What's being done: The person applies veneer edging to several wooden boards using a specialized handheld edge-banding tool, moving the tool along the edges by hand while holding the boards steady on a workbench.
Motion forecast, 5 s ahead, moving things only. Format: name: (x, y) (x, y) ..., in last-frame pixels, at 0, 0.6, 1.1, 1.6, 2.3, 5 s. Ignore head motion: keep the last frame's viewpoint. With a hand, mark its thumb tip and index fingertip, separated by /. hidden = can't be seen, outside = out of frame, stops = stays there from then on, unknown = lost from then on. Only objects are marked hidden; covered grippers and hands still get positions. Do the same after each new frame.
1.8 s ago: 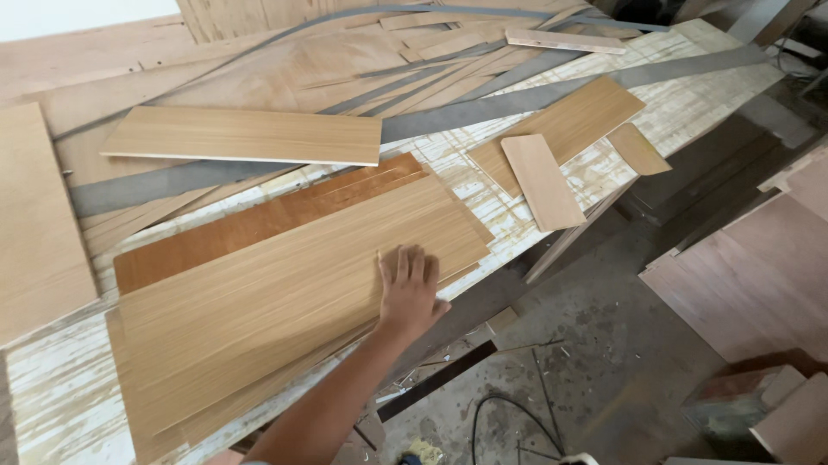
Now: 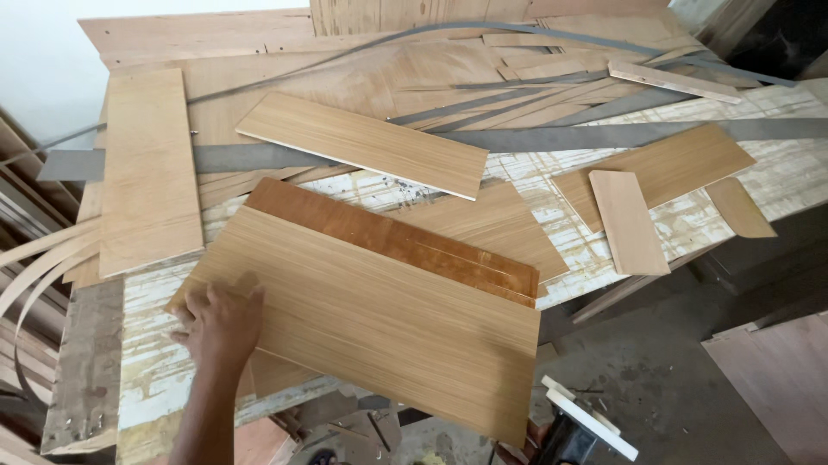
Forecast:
wide veneered board with orange-brown strip: (369, 307) (357, 318) (345, 294) (332, 292) (346, 291) (338, 298)
left hand: (275, 299)/(228, 296) (347, 276)/(334, 238) (404, 269)/(400, 237) (491, 320)/(475, 313) (482, 324)/(477, 324) (320, 401)/(343, 407)

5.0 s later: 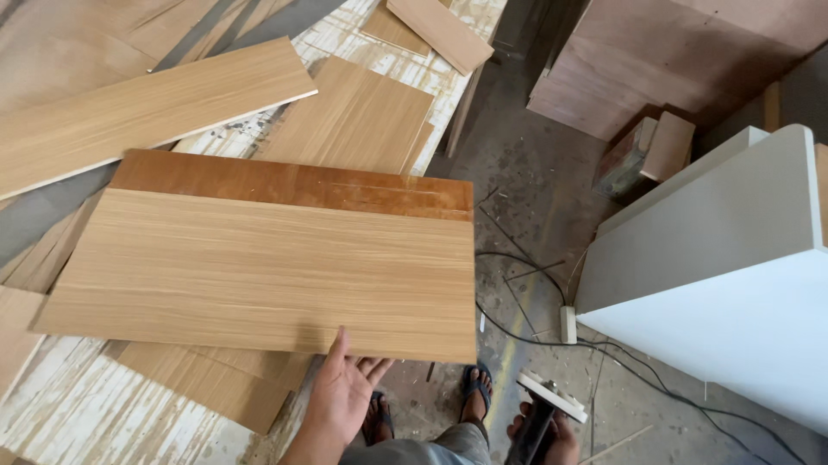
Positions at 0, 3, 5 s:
wide veneered board with orange-brown strip: (278, 256) (15, 116) (15, 116)
wide oak-veneered board: (343, 136) (281, 230) (288, 225)
left hand: (343, 342)/(360, 334) (360, 276)/(357, 272) (315, 318)/(360, 271)

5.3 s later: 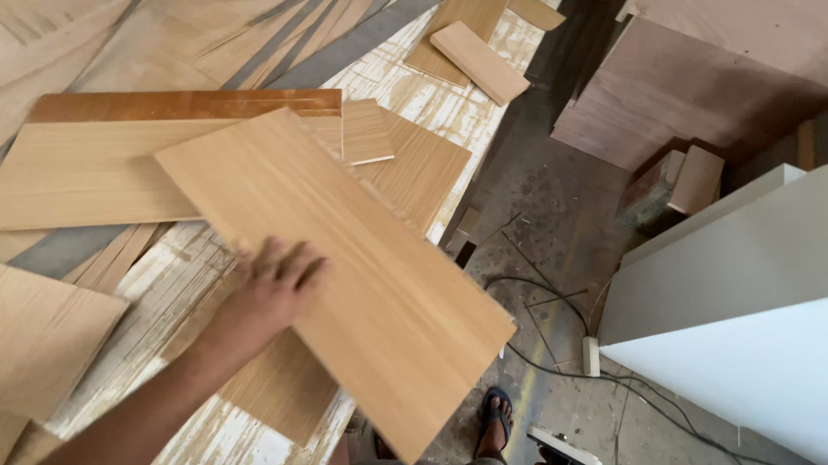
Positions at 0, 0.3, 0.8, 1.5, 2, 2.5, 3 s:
handheld edge trimmer with white plate and black grip: hidden hidden (559, 445) (457, 403) (462, 377) (474, 329) (530, 209)
wide oak-veneered board: (339, 265) (303, 267) (304, 227) (292, 219) (295, 220) stops
left hand: (276, 305)/(326, 268) (255, 316)/(283, 275) (301, 305)/(293, 256) (449, 223)/(436, 218) stops

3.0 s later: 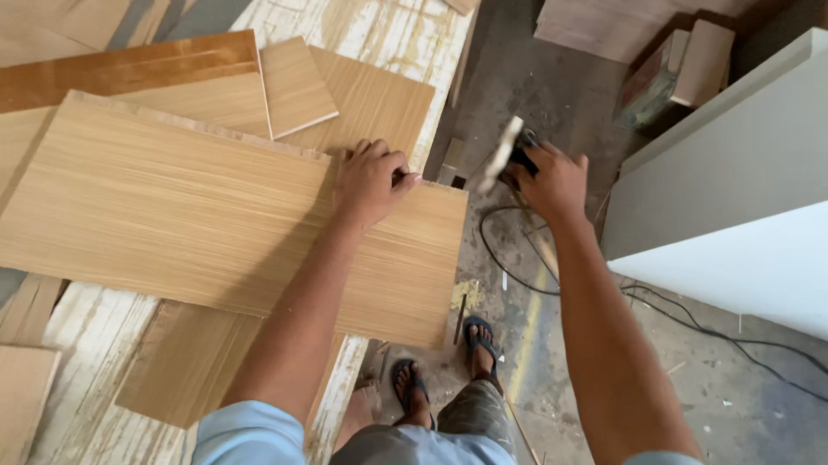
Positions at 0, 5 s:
handheld edge trimmer with white plate and black grip: (510, 152) (612, 336)
wide oak-veneered board: (233, 220) (173, 23)
wide oak-veneered board: (207, 355) (267, 254)
left hand: (417, 186)/(405, 182) (215, 318)/(239, 308)
right hand: (518, 176)/(528, 162) (634, 353)/(628, 339)

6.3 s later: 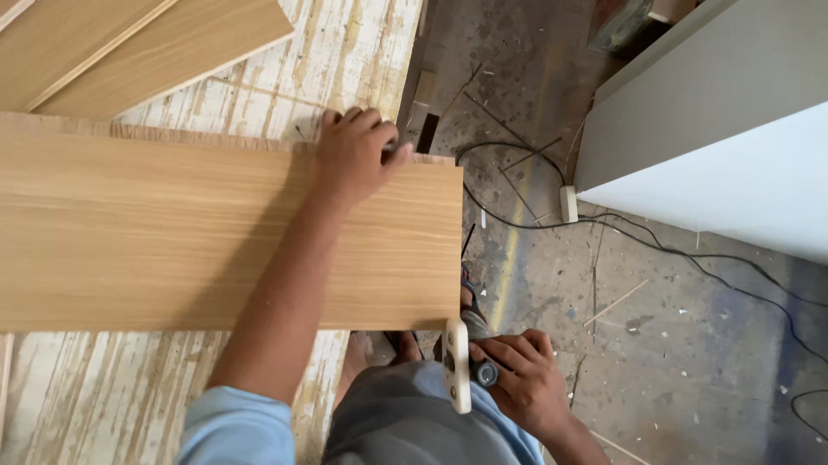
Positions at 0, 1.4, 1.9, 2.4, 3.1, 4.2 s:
handheld edge trimmer with white plate and black grip: (466, 367) (467, 239) (465, 259) (463, 215) (459, 162) (722, 196)
wide oak-veneered board: (207, 232) (216, 244) (211, 241) (207, 241) (189, 248) (195, 262)
left hand: (411, 154)/(394, 145) (427, 160)/(393, 157) (421, 156)/(393, 163) (417, 159)/(392, 158) (413, 151)/(389, 157) (573, 362)/(540, 358)
right hand: (479, 371)/(470, 352) (474, 254)/(488, 251) (472, 272)/(469, 254) (471, 229)/(488, 228) (467, 182)/(487, 181) (716, 231)/(745, 229)

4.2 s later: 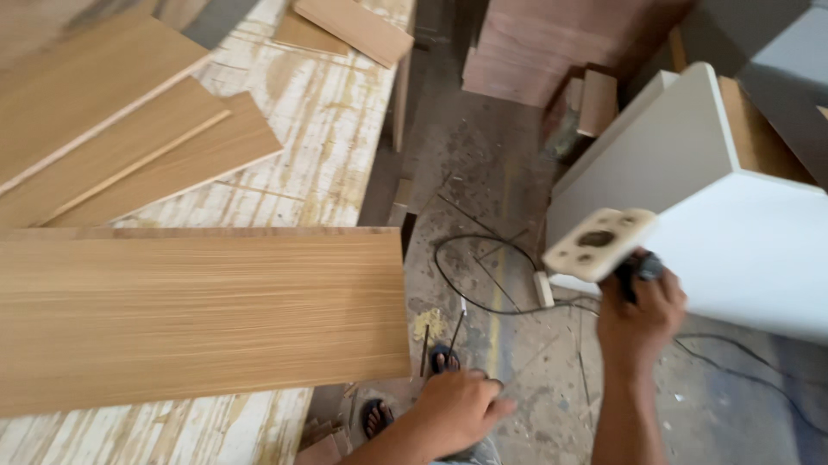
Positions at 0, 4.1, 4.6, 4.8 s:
long narrow oak-veneered board: (308, 31) outside outside outside
left hand: (516, 405)/(490, 408) outside outside outside

